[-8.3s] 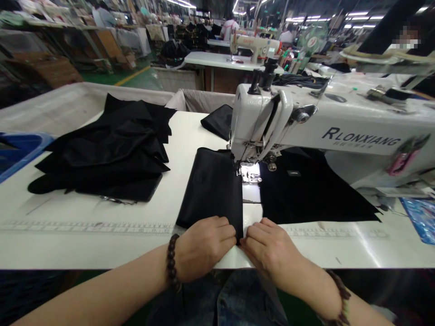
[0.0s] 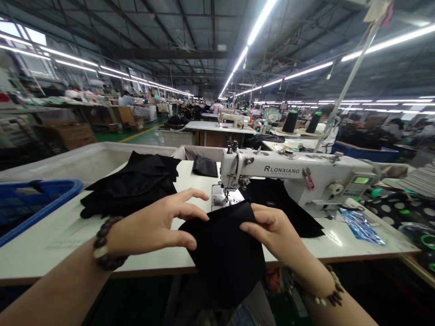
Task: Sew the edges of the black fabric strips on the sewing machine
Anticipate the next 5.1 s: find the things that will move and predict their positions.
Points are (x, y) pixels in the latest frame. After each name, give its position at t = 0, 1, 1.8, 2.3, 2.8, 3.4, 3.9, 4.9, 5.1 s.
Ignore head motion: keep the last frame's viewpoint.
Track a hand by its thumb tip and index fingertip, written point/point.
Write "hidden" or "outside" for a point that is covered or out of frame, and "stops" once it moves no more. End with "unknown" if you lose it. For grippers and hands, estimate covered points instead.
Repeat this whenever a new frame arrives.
black fabric piece: (226, 252) (211, 249) (212, 250) (215, 249) (211, 236) (213, 228) (214, 226) (212, 229) (212, 233)
left hand: (201, 239)/(209, 226) (214, 215)/(211, 222) (216, 210)/(217, 213) (222, 204)/(225, 205) (223, 202)/(225, 205) (224, 201)/(226, 203) (223, 199)/(226, 204) (224, 207)/(226, 197) (224, 215)/(225, 202)
right hand: (240, 225)/(240, 235) (226, 227)/(231, 239) (227, 227)/(226, 230) (232, 216)/(226, 217) (228, 208)/(230, 216) (231, 210)/(226, 211) (231, 210)/(225, 212) (232, 210)/(224, 206) (235, 205)/(229, 203)

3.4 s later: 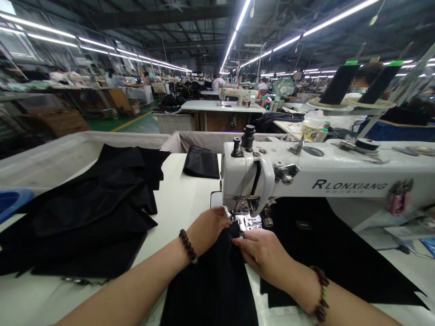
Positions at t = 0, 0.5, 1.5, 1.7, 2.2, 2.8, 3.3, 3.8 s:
black fabric piece: (212, 283) (213, 277) (211, 282) (208, 306) (212, 303) outside outside outside
left hand: (228, 224)/(232, 227) (228, 221)/(233, 227) (230, 234)/(231, 215) (230, 261)/(230, 230) outside outside outside outside
right hand: (241, 245)/(232, 244) (241, 244)/(231, 245) (243, 242)/(230, 232) (248, 241)/(237, 234) outside outside outside outside

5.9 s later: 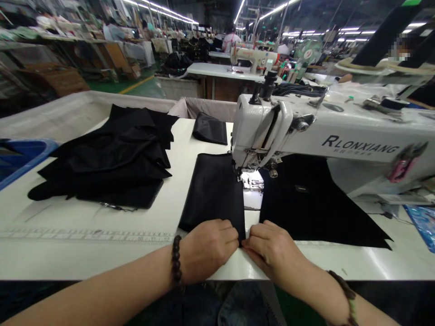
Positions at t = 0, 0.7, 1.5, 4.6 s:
black fabric piece: (214, 195) (214, 165) (214, 149) hidden
left hand: (235, 246)/(233, 251) (233, 199)/(234, 200) (229, 181)/(235, 180) (218, 204)/(233, 193)
right hand: (245, 241)/(248, 255) (242, 198)/(245, 205) (243, 193)/(239, 193) (291, 235)/(284, 225)

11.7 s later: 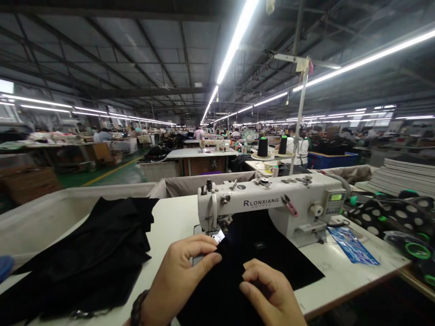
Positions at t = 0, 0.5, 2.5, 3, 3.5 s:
black fabric piece: (221, 290) (211, 293) (206, 274) (202, 292) (199, 304)
right hand: (244, 283)/(245, 291) (240, 283)/(238, 294) outside/(224, 325) unknown

